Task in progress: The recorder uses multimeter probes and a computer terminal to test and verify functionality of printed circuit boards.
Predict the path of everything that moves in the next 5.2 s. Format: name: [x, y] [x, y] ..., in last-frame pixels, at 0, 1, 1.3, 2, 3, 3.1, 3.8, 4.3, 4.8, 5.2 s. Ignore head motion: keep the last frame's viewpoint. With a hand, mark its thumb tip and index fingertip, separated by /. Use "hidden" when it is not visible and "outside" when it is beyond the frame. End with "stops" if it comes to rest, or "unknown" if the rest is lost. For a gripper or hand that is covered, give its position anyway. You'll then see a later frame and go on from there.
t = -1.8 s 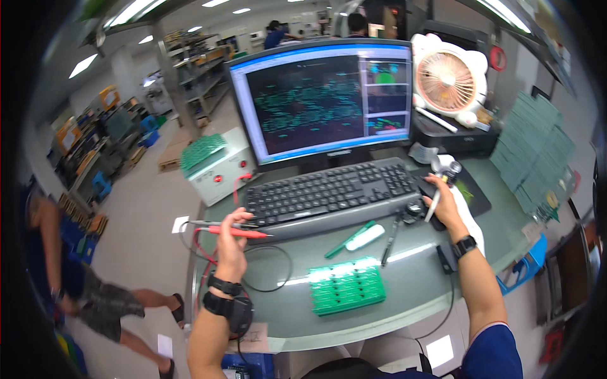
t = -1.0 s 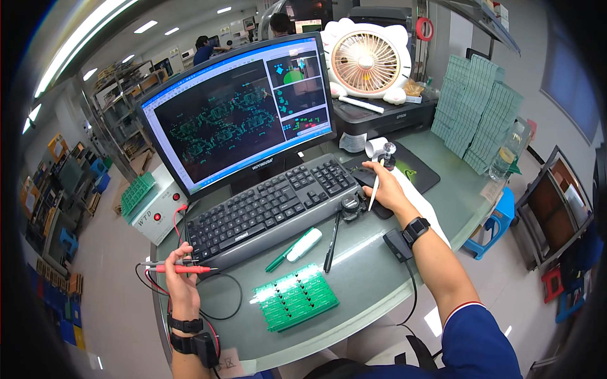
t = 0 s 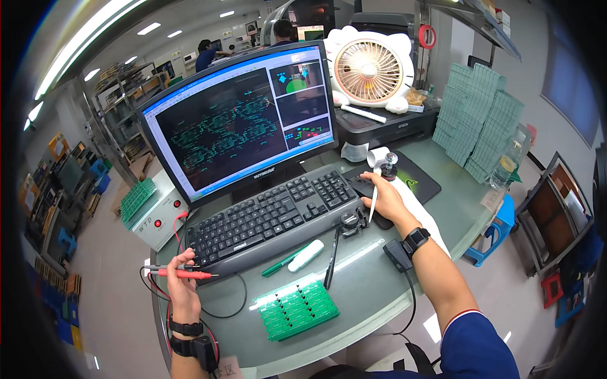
red and grey multimeter probes: [180, 272] [256, 279] [243, 282] [260, 283] [241, 293] [245, 298] [249, 295] stops
yellow and white craft knife: [375, 196] [381, 196] [364, 198] [378, 196] [361, 203] [353, 217] [321, 266] stops
black computer mouse: [364, 188] [373, 186] [358, 186] [367, 186] [351, 178] [351, 178] hidden hidden hidden hidden
left hand: [175, 258]/[187, 254] [264, 267]/[283, 281] [261, 275]/[275, 284] [281, 277]/[296, 286] [259, 288]/[256, 306] [262, 294]/[257, 311] [207, 230]/[212, 246] [232, 204]/[227, 209] [242, 194]/[238, 206] [234, 191]/[236, 203]
right hand: [363, 202]/[364, 176] [366, 201]/[367, 178] [356, 198]/[360, 178] [366, 201]/[366, 179] [343, 200]/[347, 186] [334, 210]/[339, 197] [303, 176]/[312, 176] [308, 176]/[318, 180] [314, 170]/[322, 173] [312, 166]/[318, 169]

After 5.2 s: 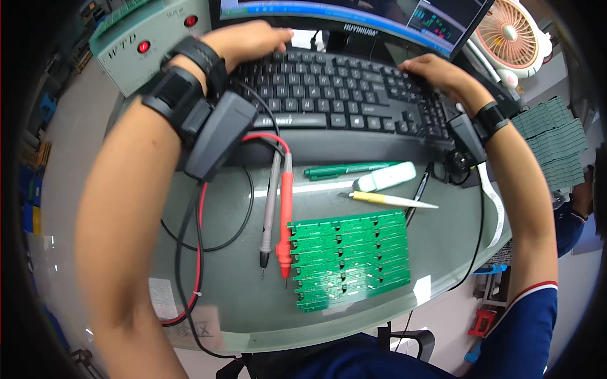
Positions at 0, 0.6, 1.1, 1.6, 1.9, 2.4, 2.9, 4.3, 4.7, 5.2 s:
black keyboard: [327, 102] [308, 104] [331, 109] [334, 108] [337, 104] [332, 112] [336, 111] [333, 112] [343, 106] [320, 101]
left hand: [294, 34]/[281, 53] [252, 11]/[245, 33] [297, 43]/[275, 61] [288, 42]/[274, 60] [285, 39]/[273, 59] [285, 50]/[269, 69] [291, 40]/[275, 62] [283, 51]/[266, 66] [271, 42]/[267, 50] [150, 125]/[165, 116]
right hand: [402, 64]/[400, 72] [408, 61]/[403, 71] [407, 70]/[401, 77] [399, 68]/[394, 77] [399, 65]/[391, 74] [382, 66]/[383, 73] [402, 67]/[405, 75] [393, 67]/[396, 79] [417, 77]/[412, 77] [423, 91]/[416, 90]

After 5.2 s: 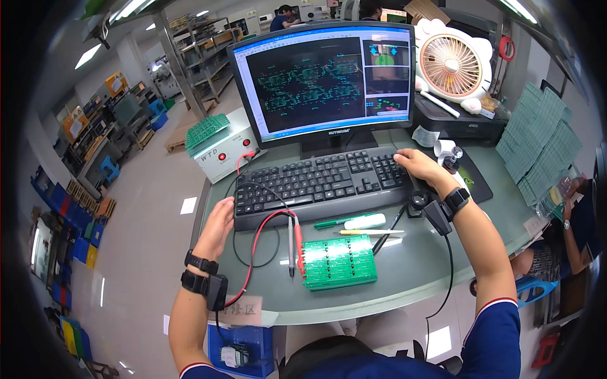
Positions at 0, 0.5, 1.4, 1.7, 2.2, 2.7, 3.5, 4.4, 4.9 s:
red and grey multimeter probes: [295, 247] [295, 247] [285, 244] [294, 248] [285, 254] [258, 236] [242, 270] [311, 238] [315, 240]
yellow and white craft knife: [370, 232] [370, 232] [361, 225] [393, 206] [388, 220] [342, 258] [397, 199] [436, 175] [391, 215]
black keyboard: [321, 185] [334, 174] stops
black computer mouse: hidden [440, 188] [440, 188] [440, 188] [440, 188] [440, 188] [440, 188] [429, 174] [427, 174]
black pen: [389, 230] [389, 230] [389, 230] [389, 230] [389, 230] [389, 230] [389, 230] [389, 230] [376, 224]
left hand: [231, 202]/[238, 198] [249, 184]/[250, 180] [270, 249]/[260, 243] [296, 239]/[278, 238] [293, 242]/[277, 236] [260, 219]/[260, 226] [241, 251]/[255, 249] [333, 245]/[342, 241] [338, 247]/[346, 244]
right hand: [395, 156]/[397, 156] [394, 158]/[403, 150] [372, 228]/[371, 223] [387, 198]/[376, 189] [365, 225]/[364, 217] [348, 284]/[333, 256] [379, 195]/[378, 194] [421, 179]/[429, 160] [387, 228]/[387, 220]

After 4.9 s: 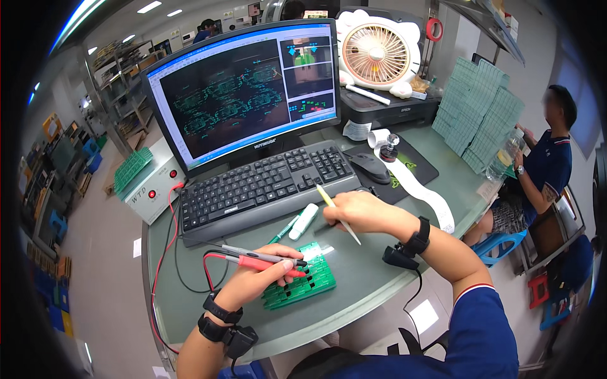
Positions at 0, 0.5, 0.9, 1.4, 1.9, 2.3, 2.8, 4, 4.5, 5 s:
yellow and white craft knife: [339, 215] [380, 179] [381, 155] [380, 166] [379, 165] [384, 164] [375, 167] [380, 164] stops
black pen: [325, 227] [305, 228] stops
black folding magnifier: [364, 192] [362, 199] [332, 209] stops
right hand: [338, 229]/[335, 222] [367, 204]/[369, 181] [367, 154]/[366, 154] [366, 179]/[367, 158] [366, 179]/[365, 162] [370, 174]/[371, 156] [363, 179]/[362, 158] [369, 173]/[372, 153] stops

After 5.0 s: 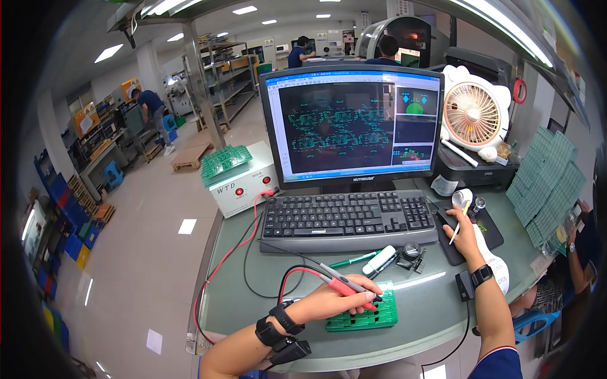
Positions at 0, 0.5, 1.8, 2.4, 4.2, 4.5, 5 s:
red and grey multimeter probes: [347, 287] [346, 287] [350, 289] [350, 289] [347, 285] [325, 266] [297, 296]
yellow and white craft knife: [459, 223] [459, 223] [461, 224] [462, 224] [477, 211] [459, 231] [387, 225]
left hand: [371, 295]/[378, 295] [372, 295]/[378, 293] [373, 297]/[380, 296] [374, 297]/[379, 296] [371, 293]/[378, 291] [339, 255]/[356, 269] [311, 289]/[323, 291]
right hand: [446, 229]/[450, 213] [446, 229]/[450, 214] [450, 232]/[453, 215] [451, 232]/[454, 215] [467, 203]/[467, 200] [446, 219]/[434, 222] [372, 209]/[372, 198]

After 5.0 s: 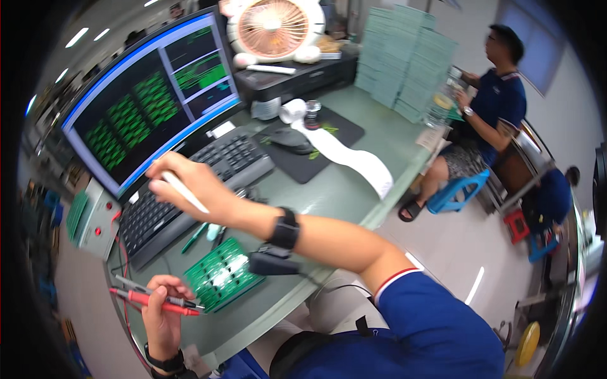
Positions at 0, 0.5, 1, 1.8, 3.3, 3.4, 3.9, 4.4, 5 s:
red and grey multimeter probes: [156, 298] [139, 288] [118, 335] hidden [133, 267] [133, 267] [122, 270] [137, 272] [147, 283]
yellow and white craft knife: [182, 190] [197, 149] [206, 148] [216, 134] [275, 129] [275, 127] [242, 154] [236, 169] [277, 128]
left hand: [161, 287]/[176, 281] [131, 274]/[115, 247] [103, 321]/[97, 311] unknown
right hand: [155, 186]/[156, 175] [183, 127]/[173, 137] [190, 131]/[182, 138] [196, 121]/[190, 126] [255, 122]/[253, 127] [256, 116]/[254, 124] [220, 142]/[218, 147] [220, 162]/[222, 158] [249, 116]/[246, 124]

